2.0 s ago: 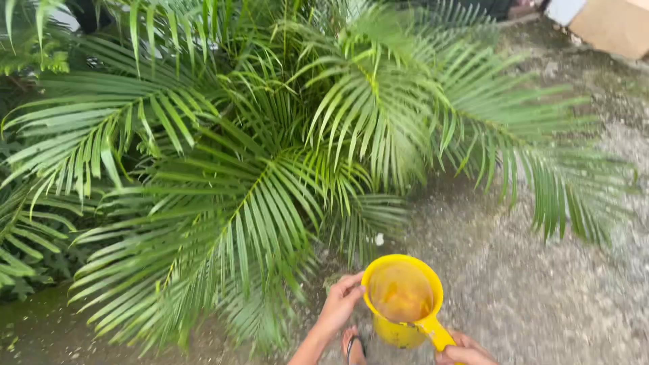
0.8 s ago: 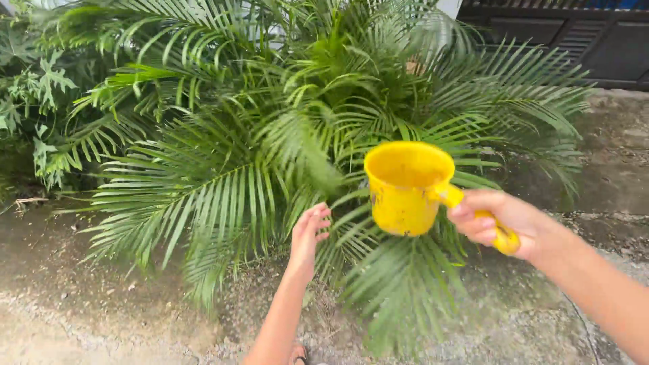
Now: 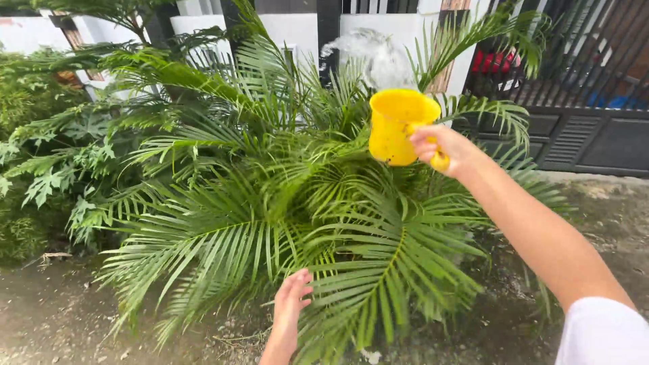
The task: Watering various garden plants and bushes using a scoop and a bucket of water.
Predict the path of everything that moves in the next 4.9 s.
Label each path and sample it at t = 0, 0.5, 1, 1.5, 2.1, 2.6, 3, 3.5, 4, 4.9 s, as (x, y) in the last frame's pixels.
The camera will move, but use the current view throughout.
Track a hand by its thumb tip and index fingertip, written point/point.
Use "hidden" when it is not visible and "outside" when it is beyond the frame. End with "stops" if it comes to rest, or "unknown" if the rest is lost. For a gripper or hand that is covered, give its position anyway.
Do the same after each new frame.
yellow plastic water scoop: (401, 126) (418, 227) outside (247, 136) (162, 226) (135, 238) (194, 120) (90, 208) (111, 231) outside
left hand: (301, 278)/(307, 270) (281, 299)/(289, 293) (169, 338)/(188, 329) (156, 255)/(172, 251) (115, 229)/(134, 229) (103, 215)/(122, 216) (105, 191)/(123, 192) (67, 213)/(84, 216) (71, 211)/(87, 214) outside
right hand: (419, 134)/(420, 138) (463, 243)/(463, 247) outside (252, 136)/(251, 138) (168, 233)/(170, 239) (151, 222)/(151, 224) (200, 114)/(198, 113) (87, 216)/(83, 220) (120, 221)/(121, 220) outside

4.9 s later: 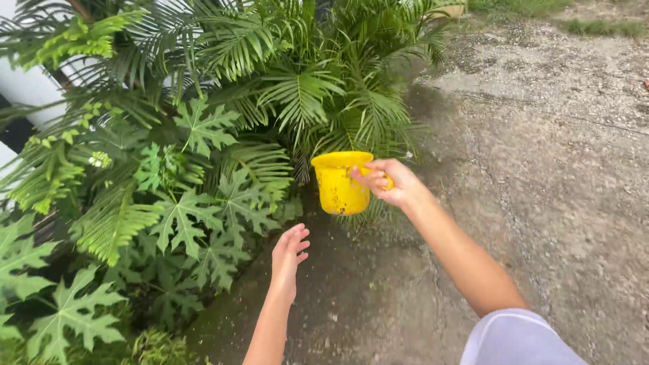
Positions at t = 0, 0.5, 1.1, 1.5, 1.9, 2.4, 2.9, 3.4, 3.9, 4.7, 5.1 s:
yellow plastic water scoop: (342, 182) outside outside hidden hidden hidden hidden hidden hidden hidden hidden
left hand: (296, 233)/(302, 227) outside outside unknown
right hand: (369, 166)/(358, 168) outside outside unknown

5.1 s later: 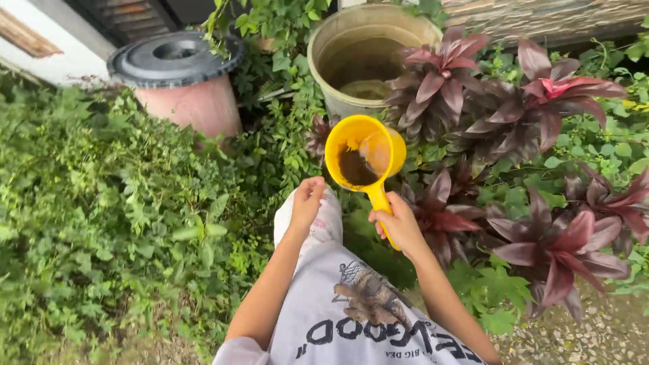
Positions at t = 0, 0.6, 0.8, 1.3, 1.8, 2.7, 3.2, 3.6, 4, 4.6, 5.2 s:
yellow plastic water scoop: (364, 153) (361, 97) (381, 76) (366, 109) (367, 66) outside outside outside outside outside outside
left hand: (321, 181)/(324, 178) (332, 99)/(322, 91) (326, 93)/(311, 90) (320, 90)/(309, 87) (320, 88)/(310, 86) outside outside outside outside outside outside
right hand: (375, 211)/(377, 205) (345, 133)/(352, 134) (366, 110)/(373, 107) (358, 122)/(365, 122) (355, 100)/(359, 100) outside outside outside outside outside unknown

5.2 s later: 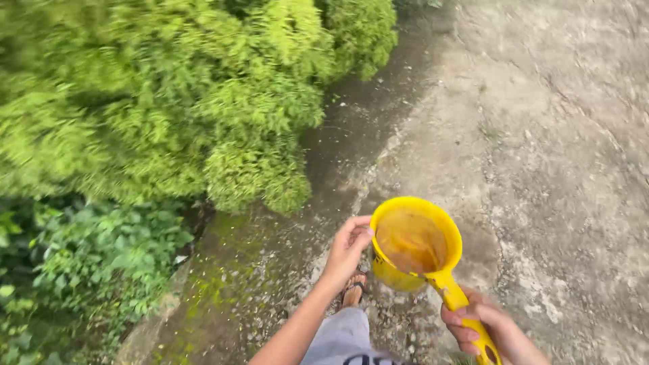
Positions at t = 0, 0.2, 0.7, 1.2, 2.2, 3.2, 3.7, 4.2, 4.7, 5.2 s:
yellow plastic water scoop: (414, 244) (439, 181) (481, 61) outside outside outside outside outside outside outside
left hand: (370, 234)/(373, 223) (400, 170)/(403, 163) (449, 61)/(451, 58) outside outside outside outside outside outside outside
right hand: (462, 317)/(441, 299) (477, 226)/(463, 218) (514, 83)/(504, 86) outside/(524, 3) outside outside outside outside outside outside

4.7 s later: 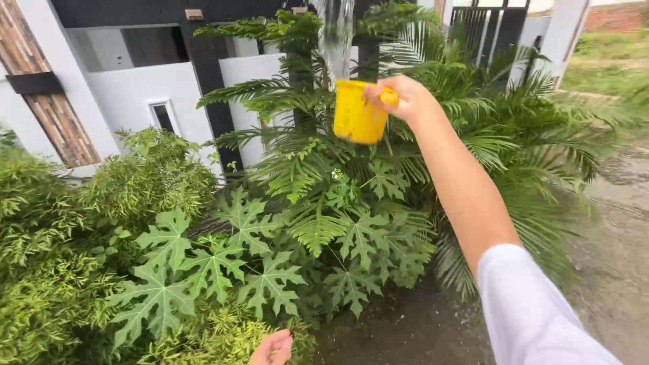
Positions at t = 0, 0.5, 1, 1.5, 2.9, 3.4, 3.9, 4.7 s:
yellow plastic water scoop: (360, 112) (320, 298) (299, 319) (277, 166) outside hidden hidden hidden
left hand: (285, 338)/(280, 328) (254, 357)/(257, 342) (244, 300)/(250, 290) (212, 291)/(218, 282) outside unknown
right hand: (377, 82)/(369, 85) (350, 272)/(336, 273) (301, 275)/(304, 279) (292, 133)/(296, 134) outside unknown

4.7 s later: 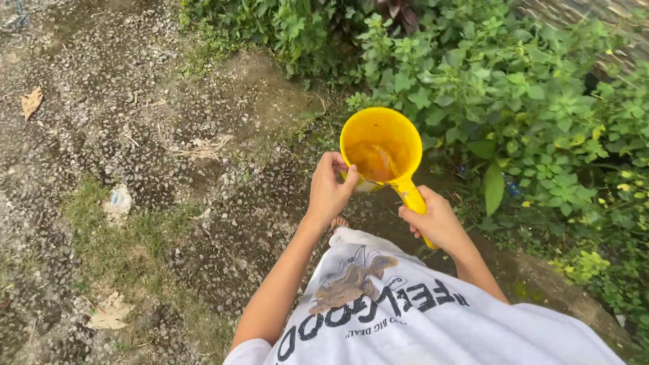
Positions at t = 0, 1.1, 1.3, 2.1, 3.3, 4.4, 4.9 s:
yellow plastic water scoop: (380, 148) outside outside outside outside (212, 21) (235, 198)
left hand: (352, 168)/(341, 163) outside outside outside outside outside/(281, 15) (321, 159)/(328, 173)
right hand: (396, 212)/(400, 207) outside outside outside outside outside/(166, 4) (174, 156)/(195, 176)

